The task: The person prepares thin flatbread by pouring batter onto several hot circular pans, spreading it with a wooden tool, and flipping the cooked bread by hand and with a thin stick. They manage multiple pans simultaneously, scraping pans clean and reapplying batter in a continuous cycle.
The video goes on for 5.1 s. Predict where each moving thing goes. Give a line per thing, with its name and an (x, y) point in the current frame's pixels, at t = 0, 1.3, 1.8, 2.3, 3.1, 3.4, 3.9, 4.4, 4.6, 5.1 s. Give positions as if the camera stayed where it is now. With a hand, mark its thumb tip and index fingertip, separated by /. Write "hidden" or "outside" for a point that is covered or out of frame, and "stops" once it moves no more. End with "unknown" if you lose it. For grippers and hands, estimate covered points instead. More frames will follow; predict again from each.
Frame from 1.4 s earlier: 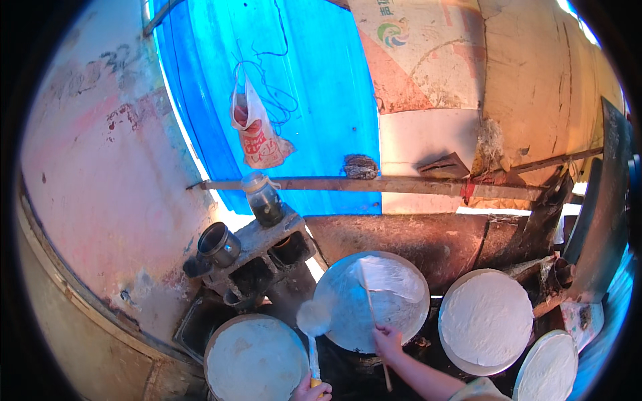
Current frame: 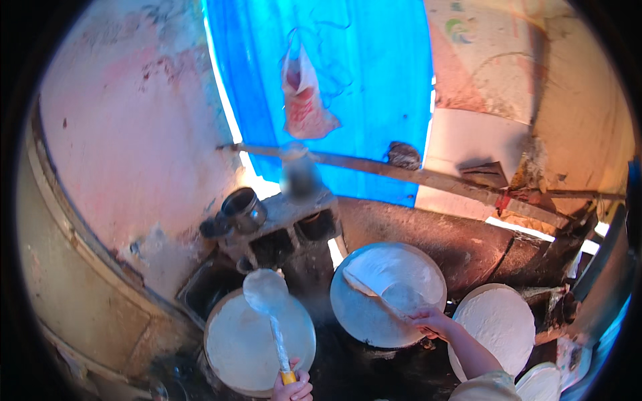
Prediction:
metal ladle with yellow handle: (275, 323) (262, 339) (280, 343) (256, 378) (238, 398) (243, 393) (260, 381) (294, 373) (286, 376) (294, 370)
long flat wooden spreader: (393, 309) (408, 321) (414, 318) (346, 336) (400, 359) (383, 360) (425, 348) (387, 346) (414, 342) (398, 351)
left hand: (302, 382)/(300, 370) (296, 389)/(287, 364) (304, 390)/(305, 387) outside outside outside outside outside outside outside
right hand: (420, 320)/(416, 316) (439, 322)/(436, 321) (452, 323)/(448, 319) (346, 349)/(346, 338) (393, 373)/(390, 376) (383, 379)/(382, 374) (423, 363)/(421, 358) (387, 350)/(387, 343) (404, 349)/(406, 341) (400, 358)/(399, 356)

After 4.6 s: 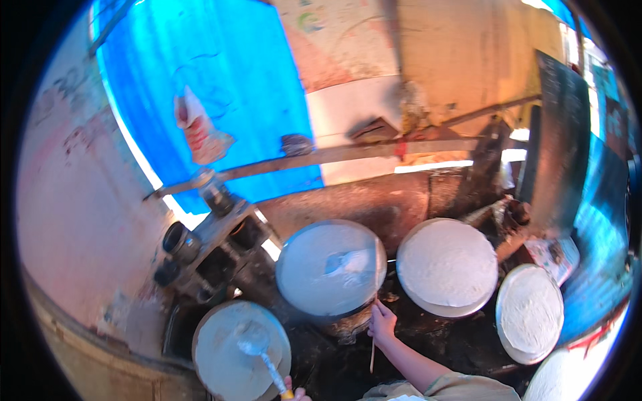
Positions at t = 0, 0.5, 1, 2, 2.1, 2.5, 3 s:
metal ladle with yellow handle: (269, 365) (274, 358) (312, 287) (265, 357) (262, 366) outside outside
long flat wooden spreader: (376, 299) (365, 312) (364, 310) (384, 268) (384, 268) (364, 329) (255, 397)
left hand: (297, 396)/(298, 398) (300, 397)/(300, 383) (336, 322)/(333, 311) (284, 382)/(287, 380) (285, 392)/(287, 389) outside outside
right hand: (370, 308)/(370, 301) (369, 317)/(368, 316) (383, 321)/(380, 321) (391, 279)/(389, 271) (390, 279)/(389, 271) (369, 336)/(367, 330) (284, 392)/(280, 390)

